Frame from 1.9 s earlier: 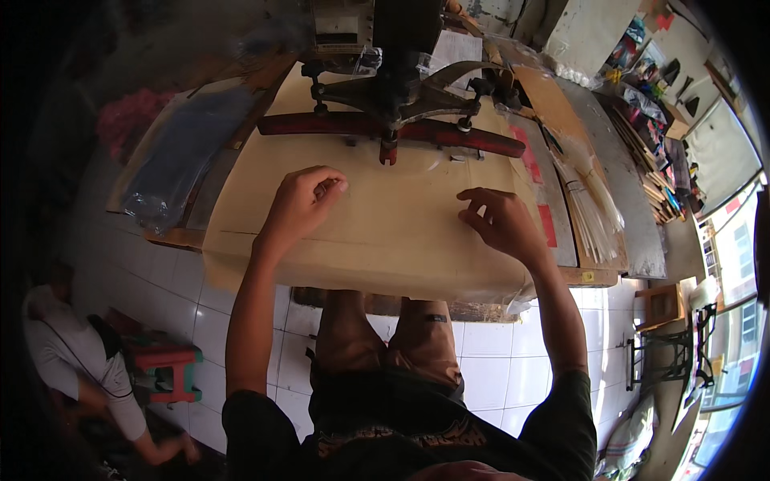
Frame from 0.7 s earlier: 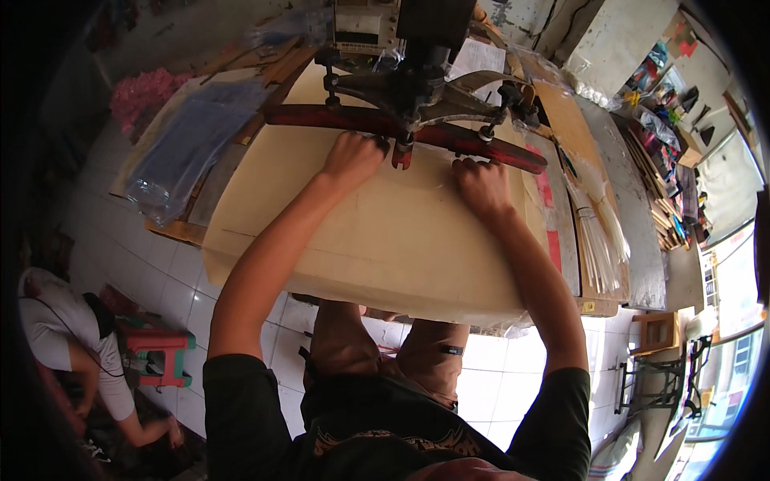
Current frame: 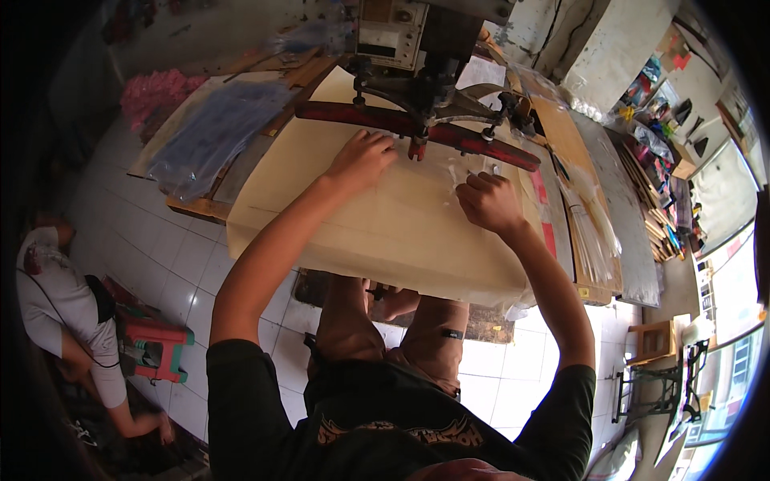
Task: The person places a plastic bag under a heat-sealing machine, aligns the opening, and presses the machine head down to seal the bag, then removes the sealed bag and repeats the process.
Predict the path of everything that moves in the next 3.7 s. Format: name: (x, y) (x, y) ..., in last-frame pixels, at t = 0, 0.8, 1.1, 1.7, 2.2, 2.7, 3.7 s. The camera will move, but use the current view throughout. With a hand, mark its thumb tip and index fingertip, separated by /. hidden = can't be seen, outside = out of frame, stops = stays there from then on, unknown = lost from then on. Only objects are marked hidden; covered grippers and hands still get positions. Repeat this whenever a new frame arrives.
clear plastic bag: (433, 165) (439, 176) (446, 182) (452, 254) (448, 256) (448, 251) (450, 270)
left hand: (384, 161)/(389, 159) (382, 180)/(390, 174) (396, 120)/(405, 99) (378, 222)/(376, 170) (373, 236)/(362, 199) (370, 237)/(371, 215) (374, 256)/(380, 245)
right hand: (466, 194)/(469, 196) (491, 200)/(486, 190) (567, 151)/(566, 148) (510, 199)/(504, 194) (511, 265)/(526, 229) (513, 256)/(515, 243) (511, 286)/(514, 271)

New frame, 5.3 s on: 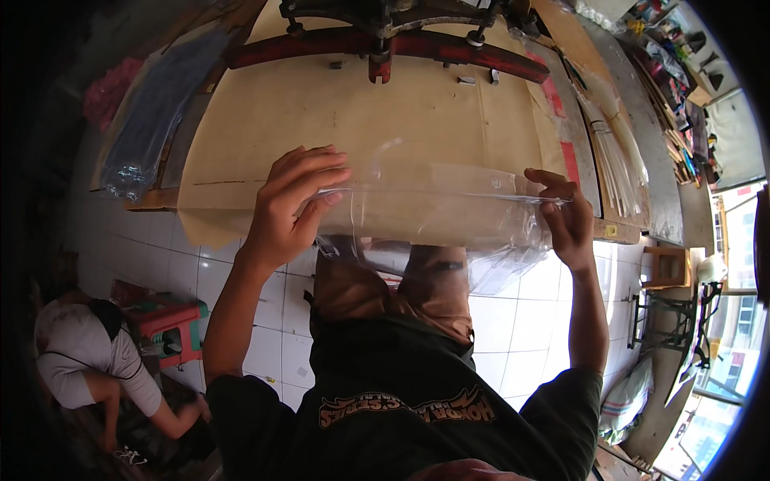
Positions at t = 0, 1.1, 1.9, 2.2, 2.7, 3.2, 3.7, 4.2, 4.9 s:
clear plastic bag: (433, 219) (432, 237) (439, 228) (440, 224) (443, 223) (434, 220) (430, 205) (419, 197) (432, 208)
left hand: (331, 193)/(344, 174) (317, 281)/(321, 236) (346, 219)/(335, 188) (336, 216)/(328, 181) (343, 199)/(334, 184) (334, 195)/(333, 193) (343, 180)/(341, 159) (326, 152)/(326, 132) (328, 194)/(320, 142)
right hand: (540, 203)/(543, 195) (576, 220)/(576, 212) (544, 245)/(541, 211) (544, 223)/(541, 198) (549, 206)/(547, 192) (548, 194)/(543, 192) (546, 171)/(541, 170) (547, 178)/(536, 167) (562, 206)/(566, 198)

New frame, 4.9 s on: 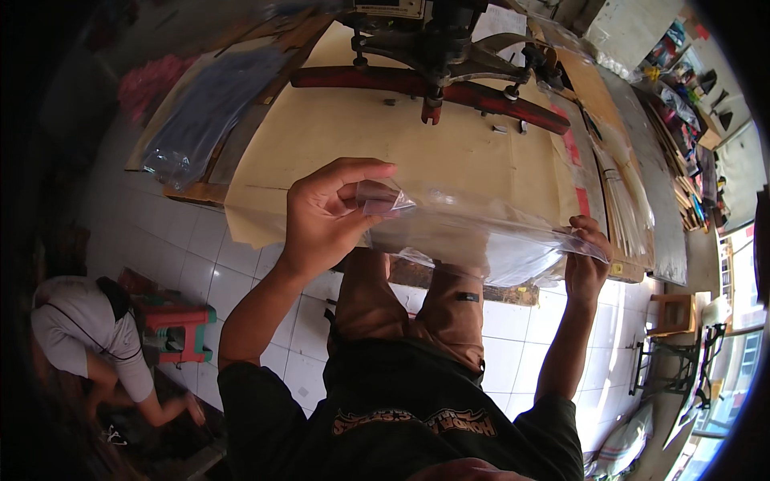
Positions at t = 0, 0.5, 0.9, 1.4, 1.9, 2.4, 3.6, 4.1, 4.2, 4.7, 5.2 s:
clear plastic bag: (469, 234) (471, 237) (468, 235) (471, 245) (471, 252) (471, 253) (473, 252) (490, 243) (488, 250) (478, 237) (469, 228)
left hand: (386, 211)/(388, 166) (387, 209)/(395, 173) (381, 196)/(387, 179) (379, 194)/(404, 185) (396, 198)/(402, 191) (389, 203)/(399, 196) (402, 218)/(412, 198) (408, 217)/(413, 194) (411, 232)/(417, 197) (391, 187)/(397, 181) (349, 156)/(360, 183)
right hand: (575, 242)/(579, 235) (574, 246)/(581, 240) (568, 243)/(572, 236) (562, 233)/(562, 222) (557, 229)/(557, 216) (558, 236)/(558, 224) (559, 240)/(559, 225) (592, 234)/(595, 226) (596, 231)/(599, 223) (589, 225)/(583, 217) (583, 211)/(563, 217)

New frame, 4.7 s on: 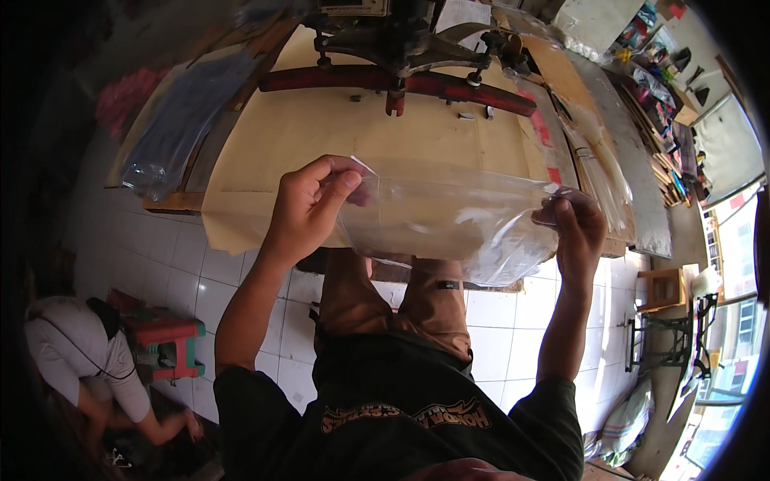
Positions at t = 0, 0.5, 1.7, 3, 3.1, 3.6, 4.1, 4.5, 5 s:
clear plastic bag: (448, 220) (437, 212) (419, 206) (412, 258) (405, 260) (396, 180) (393, 183) (391, 172) (406, 171)
left hand: (357, 178)/(363, 172) (315, 152)/(327, 178) (428, 119)/(418, 1) (335, 326)/(339, 322) (324, 323)/(328, 320) (305, 218)/(309, 225) (299, 218)/(305, 220) (298, 200)/(302, 205) (318, 202)/(322, 205)
right hand: (560, 200)/(554, 194) (552, 186)/(533, 195) (438, 133)/(446, 113) (519, 307)/(513, 308) (519, 303)/(511, 308) (512, 223)/(504, 233) (503, 228)/(494, 238) (502, 207)/(493, 219) (511, 214)/(503, 228)

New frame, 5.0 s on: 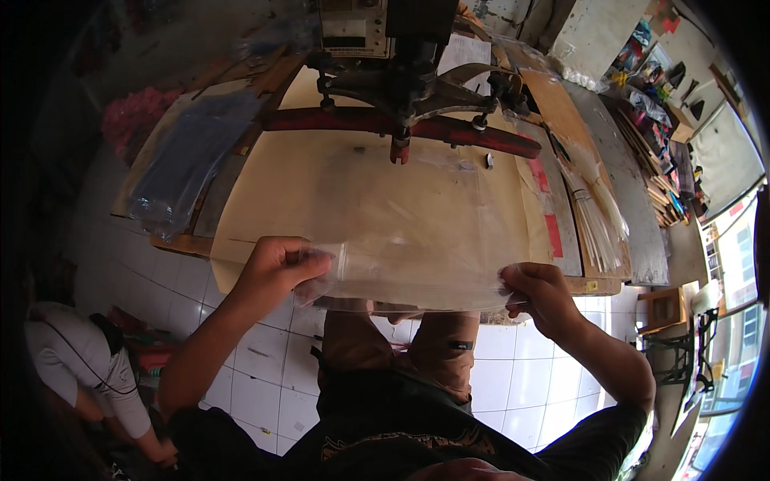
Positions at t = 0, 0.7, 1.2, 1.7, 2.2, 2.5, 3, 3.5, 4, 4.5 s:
clear plastic bag: (409, 231) (414, 171) (415, 168) (412, 173) (414, 156) (412, 155) (417, 152) (415, 147) stops
left hand: (326, 261)/(329, 262) (336, 177)/(338, 181) (344, 174)/(341, 174) (340, 182)/(338, 183) (336, 161)/(338, 161) (335, 165)/(337, 161) (340, 161)/(343, 153) (337, 138)/(339, 133) (336, 142)/(336, 135) (349, 169)/(343, 144)
right hand: (507, 268)/(500, 280) (485, 192)/(480, 198) (480, 187)/(479, 186) (485, 190)/(481, 192) (485, 177)/(478, 176) (484, 178)/(479, 177) (487, 172)/(484, 171) (484, 162)/(482, 153) (479, 162)/(478, 152) (485, 175)/(488, 159)

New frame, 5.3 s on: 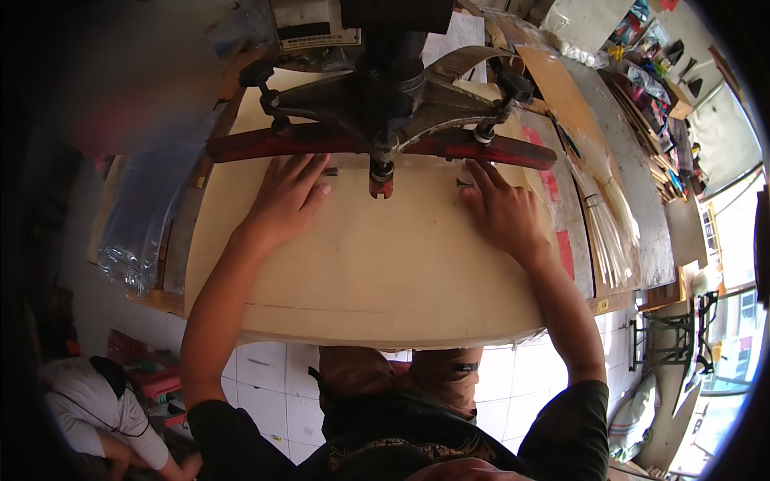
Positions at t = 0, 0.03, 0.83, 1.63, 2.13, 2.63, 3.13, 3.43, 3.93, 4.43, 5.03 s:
clear plastic bag: (395, 156) (395, 158) (401, 161) (404, 162) (406, 163) (403, 165) (406, 165) (403, 166) (376, 166) (407, 171) hidden
left hand: (322, 187)/(324, 153) (322, 187)/(324, 153) (316, 186)/(329, 161) (314, 186)/(316, 163) (313, 186)/(325, 163) (315, 185)/(324, 163) (317, 190)/(318, 165) (319, 196)/(317, 164) (327, 200)/(320, 159) (323, 203)/(319, 166) (317, 206)/(316, 173)

